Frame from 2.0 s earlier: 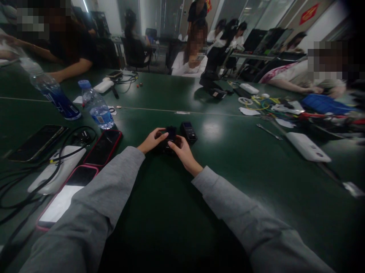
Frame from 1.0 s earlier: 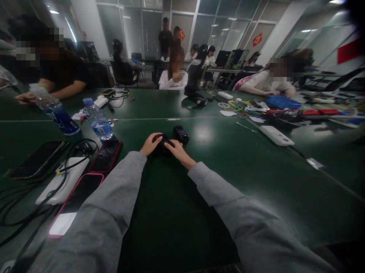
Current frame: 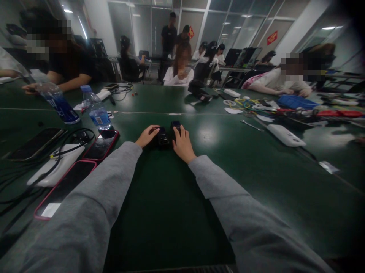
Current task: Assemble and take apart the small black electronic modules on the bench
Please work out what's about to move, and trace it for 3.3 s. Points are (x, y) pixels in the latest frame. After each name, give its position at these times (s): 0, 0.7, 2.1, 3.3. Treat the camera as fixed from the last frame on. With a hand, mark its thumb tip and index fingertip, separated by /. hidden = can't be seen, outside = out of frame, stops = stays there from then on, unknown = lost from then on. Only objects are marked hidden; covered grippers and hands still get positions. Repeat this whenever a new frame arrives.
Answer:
black module case: (176, 129) (170, 135) stops
right hand: (174, 140)/(172, 127) (170, 150)/(167, 136) (168, 146)/(167, 137) (168, 146)/(167, 137)

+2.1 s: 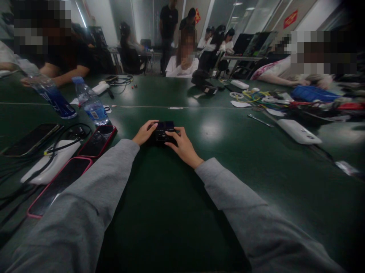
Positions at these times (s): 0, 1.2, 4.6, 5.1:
left hand: (157, 124)/(159, 122) (160, 127)/(159, 120) (158, 125)/(159, 119) (164, 138)/(157, 118)

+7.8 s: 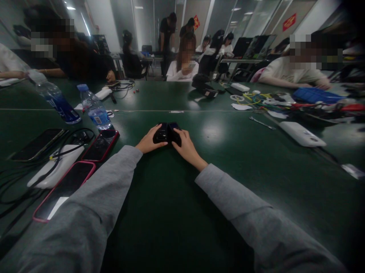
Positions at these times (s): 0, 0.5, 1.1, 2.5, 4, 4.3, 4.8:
black module case: (174, 133) (174, 132) (176, 132) (189, 128) (184, 132) (186, 131) (188, 131)
left hand: (166, 145)/(162, 124) (166, 142)/(162, 125) (166, 142)/(162, 125) (166, 144)/(162, 127) (155, 138)/(155, 132) stops
right hand: (174, 143)/(174, 129) (174, 142)/(174, 129) (175, 140)/(177, 127) (186, 137)/(190, 125) (185, 139)/(186, 130) (186, 137)/(190, 130) (156, 141)/(161, 128)

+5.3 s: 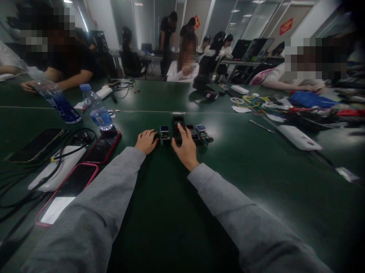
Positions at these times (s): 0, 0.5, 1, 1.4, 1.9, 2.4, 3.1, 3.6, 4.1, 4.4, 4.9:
black module case: (179, 127) (176, 134) (174, 134) stops
right hand: (174, 138)/(179, 123) (173, 143)/(176, 130) (173, 144)/(174, 132) (172, 144)/(174, 133) (173, 143)/(174, 133) (173, 143)/(175, 133) (171, 145)/(173, 133) (172, 145)/(173, 134) (171, 144)/(173, 134) (170, 144)/(167, 137) (167, 144)/(165, 135)

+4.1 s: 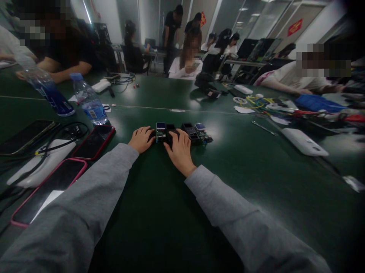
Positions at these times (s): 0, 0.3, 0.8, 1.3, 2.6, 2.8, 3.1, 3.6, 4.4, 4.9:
black module case: (190, 132) (190, 132) (190, 132) (190, 132) (182, 133) stops
circuit board with small screen: (203, 132) (203, 132) (203, 132) (202, 131) (196, 130) (196, 130) (196, 129) (196, 132) stops
left hand: (155, 138)/(154, 132) (155, 138)/(154, 131) (154, 138)/(154, 132) (153, 138)/(154, 131) (169, 146)/(172, 135) (168, 145)/(172, 135) (169, 146)/(171, 133) (166, 145)/(167, 128) (167, 145)/(172, 135) (149, 128)/(150, 121)
right hand: (167, 143)/(170, 132) (166, 143)/(163, 135) (163, 143)/(161, 133) (202, 136)/(206, 129) (185, 140)/(184, 131) (184, 141)/(184, 130) (183, 142)/(184, 132) (196, 134)/(195, 126) (190, 137)/(193, 128) (195, 135)/(196, 126)

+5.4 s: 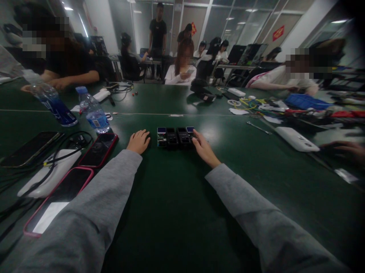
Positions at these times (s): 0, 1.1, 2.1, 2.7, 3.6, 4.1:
right hand: (193, 138)/(192, 129) (182, 148)/(184, 136) (195, 138)/(191, 133) (192, 141)/(194, 136) (192, 141)/(195, 137) (192, 141)/(197, 132)

